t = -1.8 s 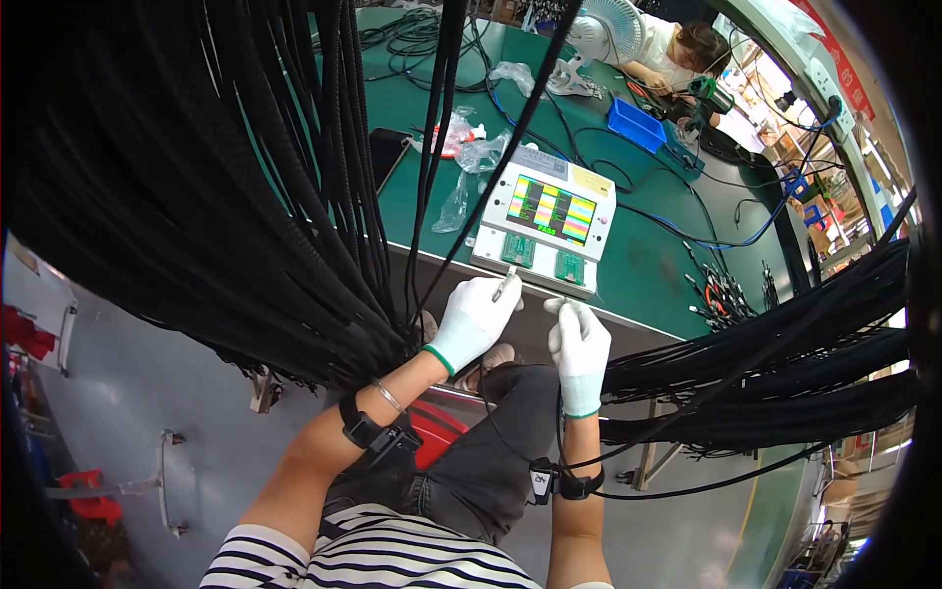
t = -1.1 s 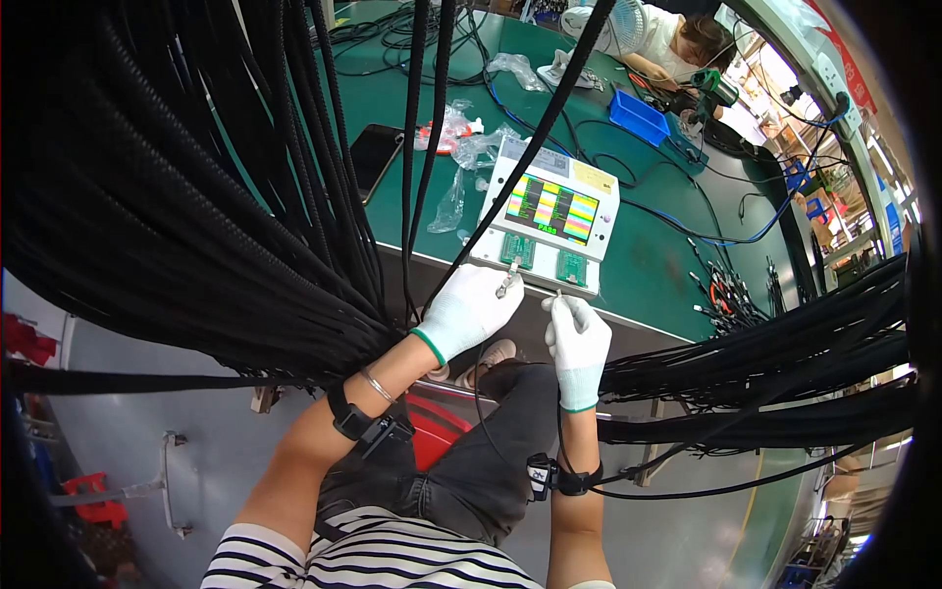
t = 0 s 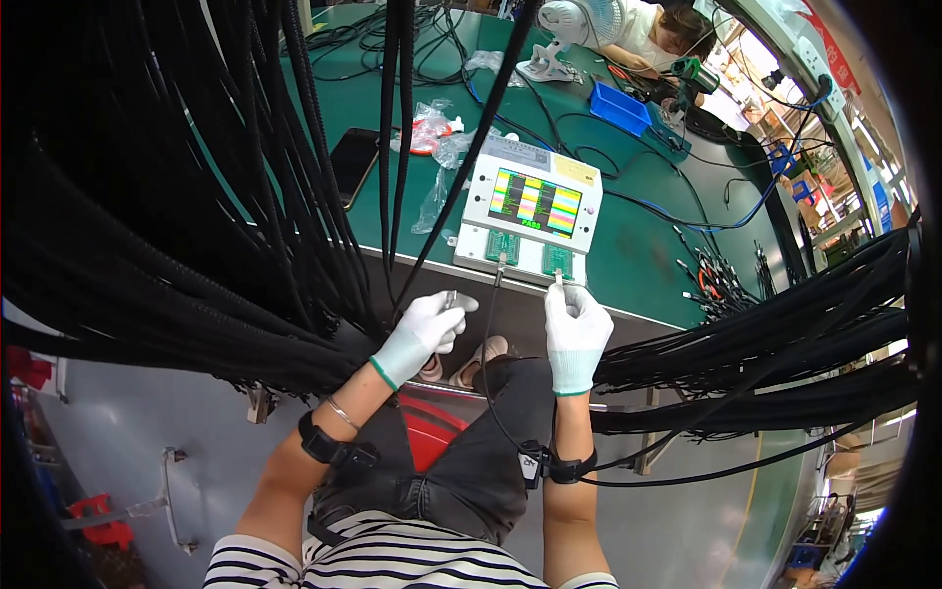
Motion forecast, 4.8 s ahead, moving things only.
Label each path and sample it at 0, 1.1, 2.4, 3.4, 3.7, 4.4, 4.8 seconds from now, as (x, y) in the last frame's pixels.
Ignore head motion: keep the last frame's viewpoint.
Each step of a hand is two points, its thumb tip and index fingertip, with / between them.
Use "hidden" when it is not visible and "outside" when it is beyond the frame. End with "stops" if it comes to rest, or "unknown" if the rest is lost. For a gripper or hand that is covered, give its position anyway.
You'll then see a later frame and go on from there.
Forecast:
black braided cable: (633, 484) (495, 292) (495, 292) (495, 292) (495, 292) (514, 358) hidden
black braided cable: hidden (860, 259) (523, 371) (620, 559) (579, 471) (613, 500) (612, 496)
bunch of black cable ends: (449, 302) (429, 314) (485, 365) (524, 373) (446, 283) (477, 288) (476, 288)
left hand: (460, 302)/(474, 306) (454, 316)/(464, 277) (504, 366)/(515, 388) (547, 373)/(545, 382) (476, 282)/(484, 287) (501, 278)/(506, 295) (506, 275)/(509, 293)
right hand: (558, 286)/(560, 288) (816, 328)/(846, 313) (524, 356)/(524, 323) (556, 358)/(537, 345) (590, 305)/(569, 302) (562, 304)/(559, 292) (572, 310)/(566, 289)

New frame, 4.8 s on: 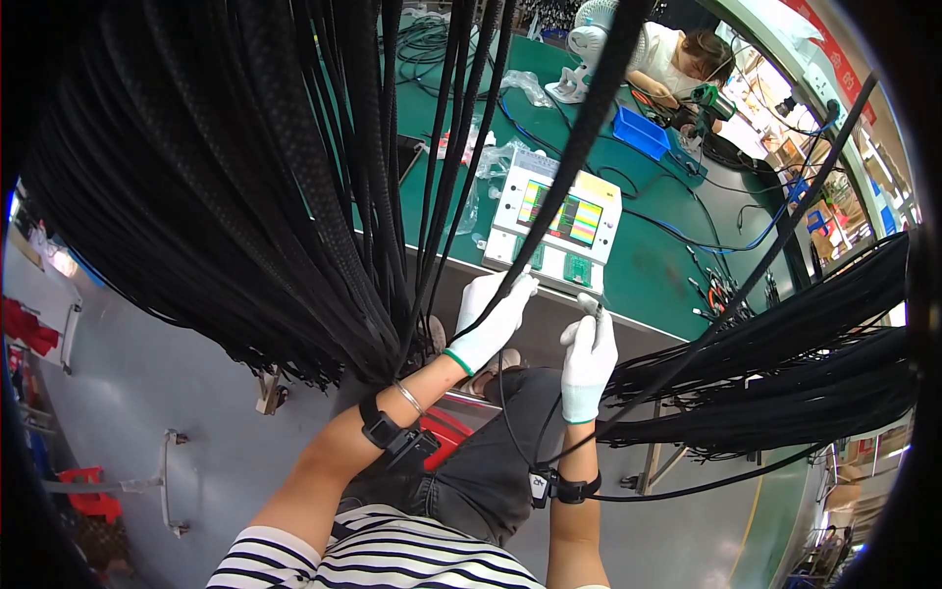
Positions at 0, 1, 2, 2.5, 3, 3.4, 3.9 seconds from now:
black braided cable: (618, 498) (615, 506) (527, 296) stops
black braided cable: hidden hidden hidden hidden hidden (729, 387) (528, 523)
bunch of black cable ends: (500, 292) (482, 309) (550, 407) (497, 304) (533, 350) (529, 361) (536, 375)
left hand: (529, 281)/(531, 298) (493, 313)/(503, 334) (546, 408)/(552, 401) (518, 315)/(540, 333) (546, 361)/(559, 381) (541, 371)/(548, 394) (546, 389)/(552, 404)
right hand: (589, 317)/(585, 298) (579, 298)/(569, 296) (613, 298)/(627, 291) unknown

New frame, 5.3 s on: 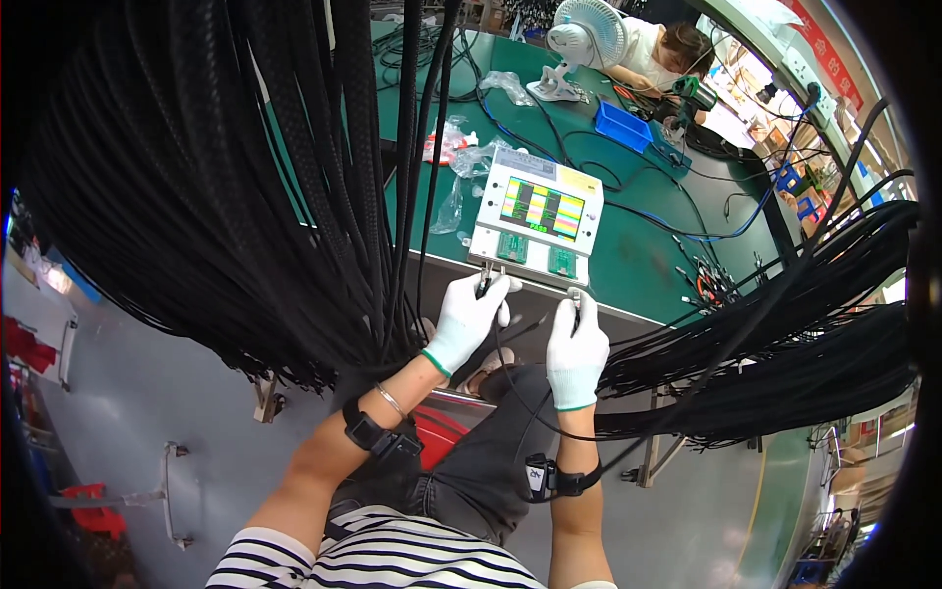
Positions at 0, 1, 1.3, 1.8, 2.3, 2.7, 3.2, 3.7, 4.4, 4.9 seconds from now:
black braided cable: (603, 471) (587, 506) (579, 492) (507, 292) (507, 292) (507, 292) (507, 292) (507, 292) (522, 332) hidden
black braided cable: hidden hidden hidden hidden (835, 323) (560, 419) (595, 511) (620, 486) (606, 485) (611, 473)
bunch of black cable ends: (483, 283) (484, 270) (487, 304) (385, 292) (510, 367) (513, 374) (528, 375) (468, 290) (491, 292) (494, 291)
left hand: (509, 281)/(518, 292) (507, 261)/(525, 275) (509, 318)/(517, 323) (420, 282)/(442, 266) (527, 371)/(541, 389) (529, 372)/(541, 388) (546, 381)/(550, 385) (494, 286)/(502, 289) (514, 284)/(514, 314) (509, 280)/(498, 297)
right hand: (569, 300)/(567, 299) (563, 287)/(540, 294) (559, 277)/(538, 288) (885, 313)/(907, 298) (776, 285)/(821, 243) (517, 407)/(508, 399) (567, 399)/(572, 380) (586, 303)/(570, 310) (557, 300)/(554, 302) (568, 307)/(549, 313)

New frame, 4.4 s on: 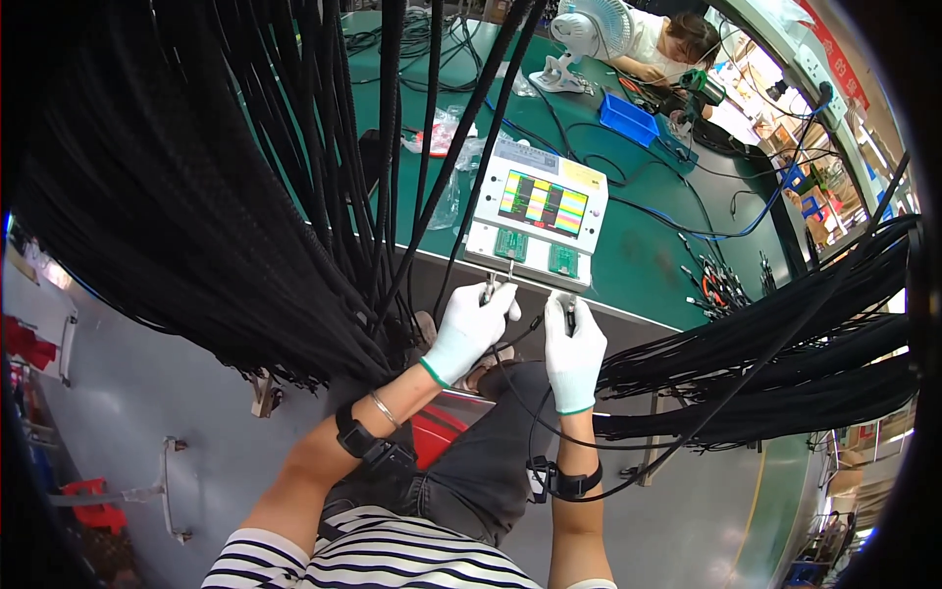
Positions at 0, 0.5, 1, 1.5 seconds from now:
left hand: (512, 283)/(511, 314) (507, 278)/(496, 296) (513, 284)/(497, 290) (512, 284)/(494, 289)
right hand: (557, 301)/(554, 302) (569, 308)/(549, 313) (561, 298)/(532, 311) (556, 291)/(527, 302)

